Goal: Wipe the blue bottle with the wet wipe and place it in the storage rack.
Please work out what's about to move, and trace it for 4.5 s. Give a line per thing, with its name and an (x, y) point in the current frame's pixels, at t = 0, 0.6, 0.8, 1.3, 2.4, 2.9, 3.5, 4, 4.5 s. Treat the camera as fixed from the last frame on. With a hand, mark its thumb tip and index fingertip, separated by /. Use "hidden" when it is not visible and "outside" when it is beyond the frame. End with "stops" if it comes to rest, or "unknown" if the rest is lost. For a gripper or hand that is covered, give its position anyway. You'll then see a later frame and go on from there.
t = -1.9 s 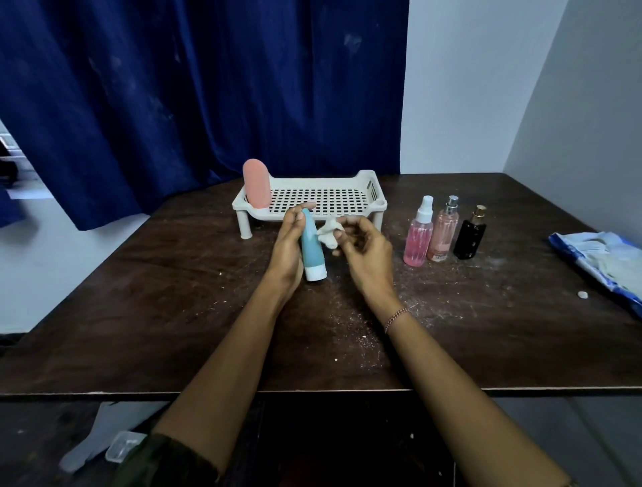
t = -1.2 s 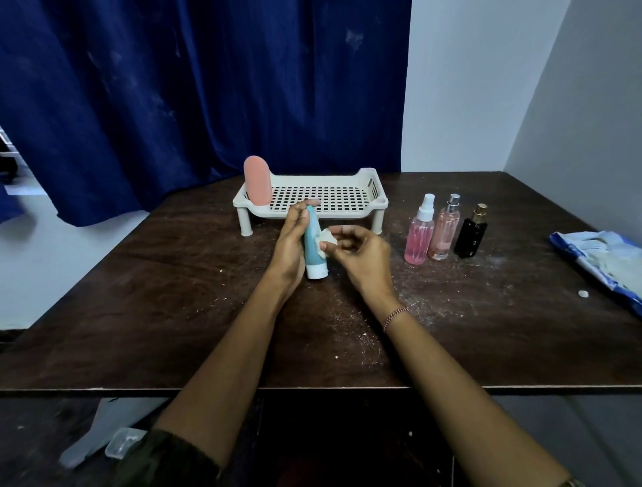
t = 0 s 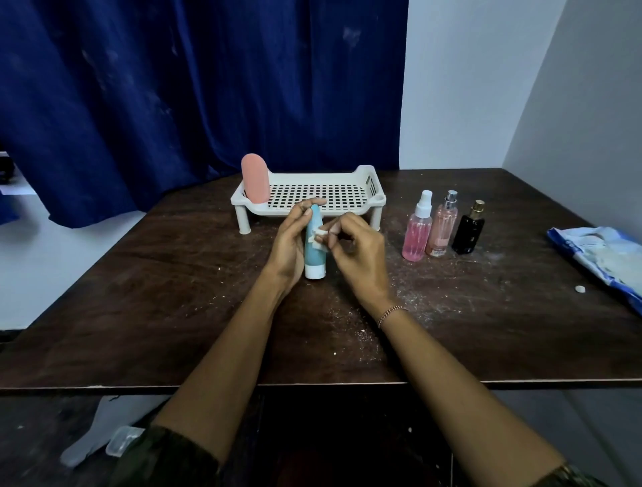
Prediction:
crumpled white wet wipe: (319, 237) (310, 241) (318, 230) (339, 214) (343, 223) (339, 222) (330, 232) (325, 239) (320, 232)
left hand: (312, 213)/(324, 203) (310, 209)/(335, 213) (302, 202)/(340, 211) (308, 200)/(336, 209) (323, 202)/(337, 188) (310, 207)/(329, 213) (304, 210)/(313, 216) stops
right hand: (329, 238)/(330, 241) (320, 247)/(318, 250) (329, 236)/(328, 237) (345, 225)/(342, 225) (346, 220)/(355, 217) (336, 225)/(350, 213) (332, 234)/(332, 218) (330, 240)/(326, 227) (326, 230)/(326, 224)

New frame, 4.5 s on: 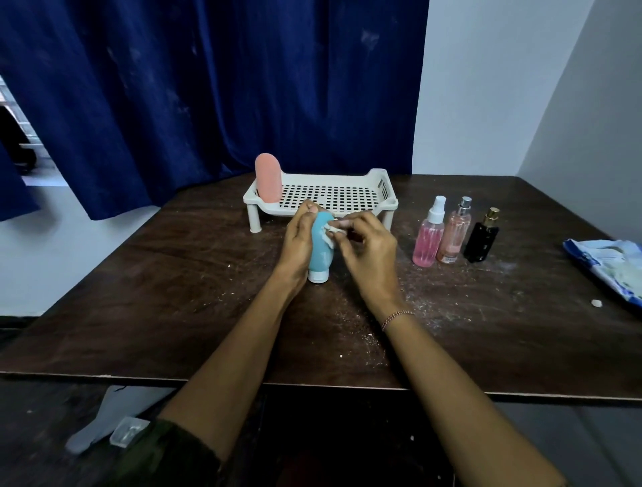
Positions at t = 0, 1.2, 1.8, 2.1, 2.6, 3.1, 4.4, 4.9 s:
blue squeeze bottle with white cap: (321, 247) (322, 248) (311, 240) (310, 240) (310, 242) (313, 244) (312, 257) (300, 244)
crumpled white wet wipe: (331, 234) (328, 235) (317, 261) (315, 260) (316, 257) (322, 245) (328, 238) (308, 257)
left hand: (313, 210)/(320, 218) (318, 211)/(326, 218) (293, 202)/(315, 215) (294, 202)/(317, 218) (291, 201)/(312, 214) (298, 201)/(323, 218) (313, 213)/(324, 220) (293, 208)/(297, 216)
right hand: (337, 232)/(338, 226) (330, 234)/(332, 221) (318, 263)/(313, 254) (318, 261)/(315, 249) (319, 259)/(313, 248) (327, 243)/(323, 229) (330, 240)/(328, 226) (310, 259)/(304, 245)

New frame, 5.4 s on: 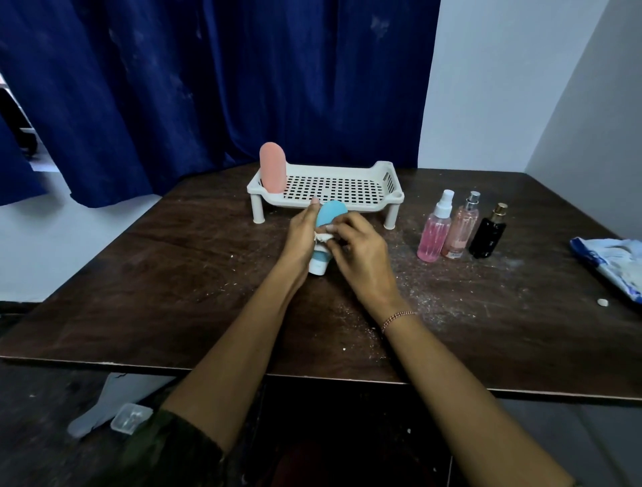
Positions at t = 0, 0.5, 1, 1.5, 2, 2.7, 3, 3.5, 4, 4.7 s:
blue squeeze bottle with white cap: (325, 236) (332, 241) (295, 219) (297, 223) (295, 224) (283, 221) (287, 217) (293, 217) (317, 221) (317, 163)
crumpled white wet wipe: (323, 239) (347, 220) (314, 245) (311, 248) (319, 236) (312, 247) (314, 238) (326, 251) (324, 259) (324, 259)
left hand: (318, 199)/(336, 211) (328, 197)/(346, 210) (267, 189)/(298, 194) (280, 201)/(295, 196) (270, 193)/(292, 200) (260, 202)/(281, 205) (256, 199)/(271, 202) (267, 186)/(272, 198) (305, 189)/(303, 194) (309, 188)/(302, 169)
right hand: (331, 238)/(328, 225) (354, 221)/(355, 209) (322, 244)/(319, 233) (311, 251)/(311, 235) (323, 236)/(317, 221) (312, 253)/(316, 237) (313, 246)/(319, 233) (329, 254)/(323, 223) (319, 238)/(328, 220) (318, 177)/(329, 165)

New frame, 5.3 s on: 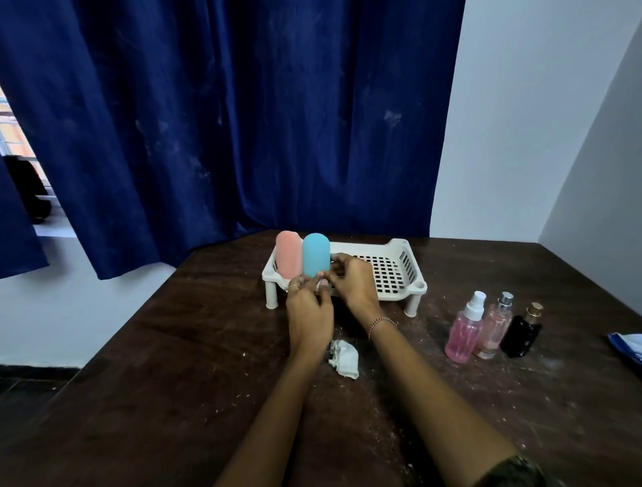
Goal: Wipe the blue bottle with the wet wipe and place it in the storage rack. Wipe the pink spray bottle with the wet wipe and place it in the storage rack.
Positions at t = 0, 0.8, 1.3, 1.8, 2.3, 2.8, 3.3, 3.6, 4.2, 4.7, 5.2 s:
crumpled white wet wipe: (344, 358) (344, 358) (344, 358) (344, 358) (344, 358) (344, 360) (346, 353) (376, 309) (367, 314) (372, 311) (359, 319)
pink spray bottle with white nozzle: (465, 330) (465, 330) (465, 330) (464, 333) (381, 308) (350, 307) (351, 311) (351, 314) stops
left hand: (321, 279)/(316, 274) (346, 267)/(347, 262) (448, 296)/(446, 289) (449, 312)/(450, 300) (385, 294)/(378, 274) (356, 290)/(341, 274) (357, 285)/(350, 278) (359, 285)/(350, 278) (363, 287)/(352, 287) (364, 287)/(354, 286) (358, 286)/(356, 285)
right hand: (325, 272)/(329, 259) (372, 268)/(373, 244) (471, 311)/(474, 271) (475, 313)/(462, 294) (398, 287)/(395, 269) (350, 354)/(348, 337) (355, 344)/(345, 327) (384, 309)/(381, 301) (374, 312)/(372, 299) (376, 311)/(375, 300) (364, 318)/(362, 304)

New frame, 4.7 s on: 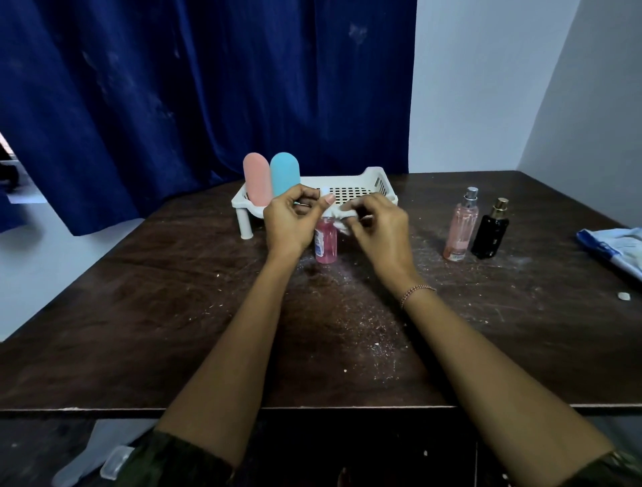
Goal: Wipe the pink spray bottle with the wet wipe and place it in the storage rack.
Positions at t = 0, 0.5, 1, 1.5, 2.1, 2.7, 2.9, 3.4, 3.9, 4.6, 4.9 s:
crumpled white wet wipe: (340, 218) (327, 225) (336, 215) (339, 232) (335, 230) (333, 235) (335, 227) (330, 239) (326, 250) stops
left hand: (331, 196)/(321, 197) (325, 196)/(324, 196) (322, 195)/(325, 195) (326, 198)/(320, 192) (326, 196)/(320, 194) (328, 196)/(319, 197) (334, 197)/(323, 197) (327, 195)/(316, 197) (317, 195)/(307, 199) (311, 194)/(302, 199) (311, 194)/(302, 200)
right hand: (344, 218)/(343, 207) (332, 225)/(329, 210) (343, 221)/(336, 205) (343, 230)/(338, 220) (339, 231)/(336, 219) (339, 236)/(335, 225) (337, 231)/(335, 218) (333, 245)/(329, 231) (329, 250)/(327, 239) (328, 251)/(330, 246) (330, 249)/(328, 241)

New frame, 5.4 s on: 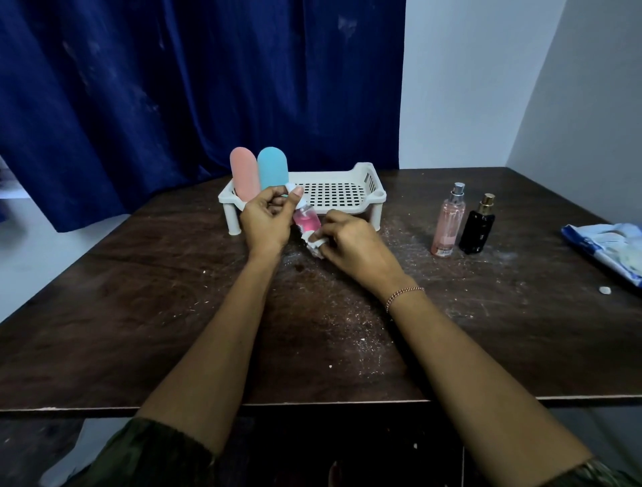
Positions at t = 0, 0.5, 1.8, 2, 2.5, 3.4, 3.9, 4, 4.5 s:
crumpled white wet wipe: (314, 243) (317, 249) (308, 234) (313, 251) (311, 220) (318, 214) (329, 219) (322, 216) (336, 215)
pink spray bottle with white nozzle: (307, 220) (308, 222) (304, 227) (303, 228) (306, 231) stops
left hand: (298, 188)/(291, 193) (297, 189)/(292, 192) (287, 194)/(299, 180) (294, 189)/(301, 178) (309, 189)/(312, 174) (309, 193)/(319, 177) stops
right hand: (318, 246)/(316, 239) (319, 251)/(321, 243) (317, 246)/(308, 233) (323, 254)/(311, 244) (318, 231)/(312, 218) (335, 223)/(319, 212) (339, 220)/(329, 206) (335, 221)/(322, 209) (339, 221)/(335, 208)

